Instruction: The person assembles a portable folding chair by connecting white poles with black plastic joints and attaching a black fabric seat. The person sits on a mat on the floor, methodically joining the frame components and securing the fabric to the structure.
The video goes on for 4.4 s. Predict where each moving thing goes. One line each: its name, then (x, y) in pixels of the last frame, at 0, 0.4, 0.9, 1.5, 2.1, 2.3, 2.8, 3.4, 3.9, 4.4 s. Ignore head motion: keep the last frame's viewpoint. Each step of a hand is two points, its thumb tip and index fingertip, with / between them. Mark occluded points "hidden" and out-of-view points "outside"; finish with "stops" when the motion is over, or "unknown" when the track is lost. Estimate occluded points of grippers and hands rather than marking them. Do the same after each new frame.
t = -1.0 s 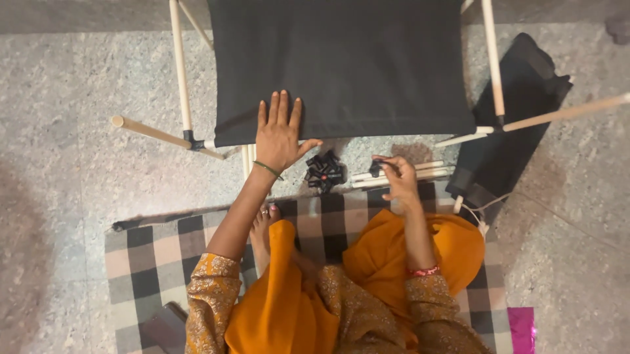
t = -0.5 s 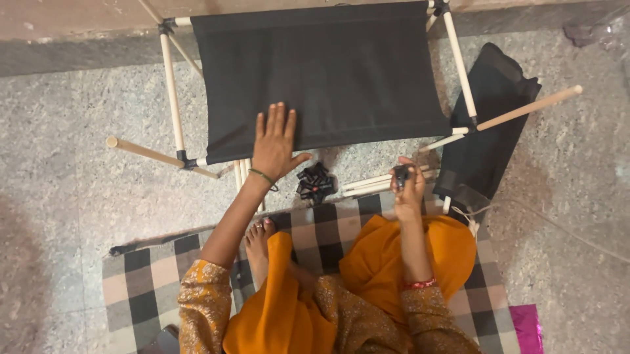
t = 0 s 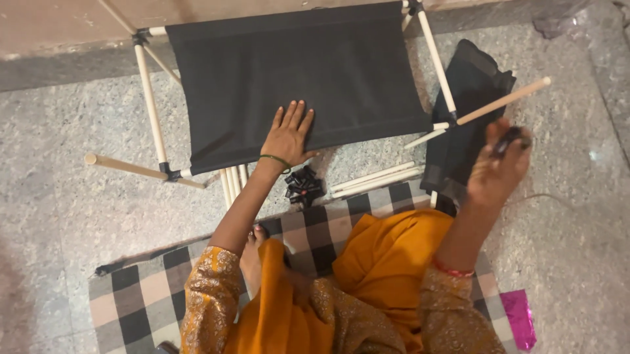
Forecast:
black plastic joint connector: (508, 141) (567, 100) (593, 67) (570, 75) (559, 86) (559, 88) (564, 83) (572, 86) (578, 80) (557, 75)
right hand: (519, 141)/(522, 128) (560, 100)/(576, 95) (563, 87)/(605, 59) (580, 85)/(598, 66) (597, 90)/(569, 89) (591, 90)/(568, 91) (565, 90)/(575, 87) (571, 88)/(586, 86) (576, 83)/(592, 64) (557, 79)/(571, 56)

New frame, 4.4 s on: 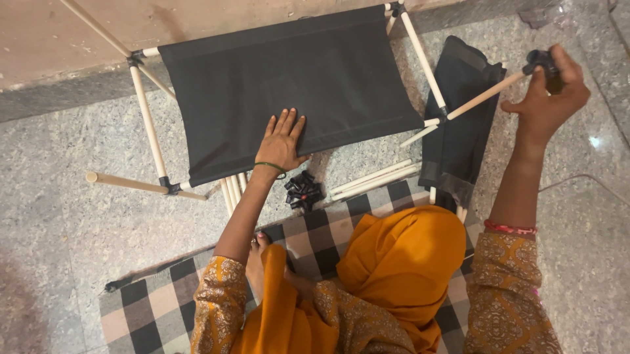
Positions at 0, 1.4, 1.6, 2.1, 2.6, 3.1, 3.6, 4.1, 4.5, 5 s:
right hand: (541, 67)/(552, 44) (529, 67)/(538, 71) (526, 70)/(542, 73) (541, 65)/(568, 44) (530, 64)/(542, 34) (515, 66)/(558, 37) (523, 60)/(530, 45) (519, 59)/(529, 41) (569, 37)/outside (498, 102)/(565, 60)

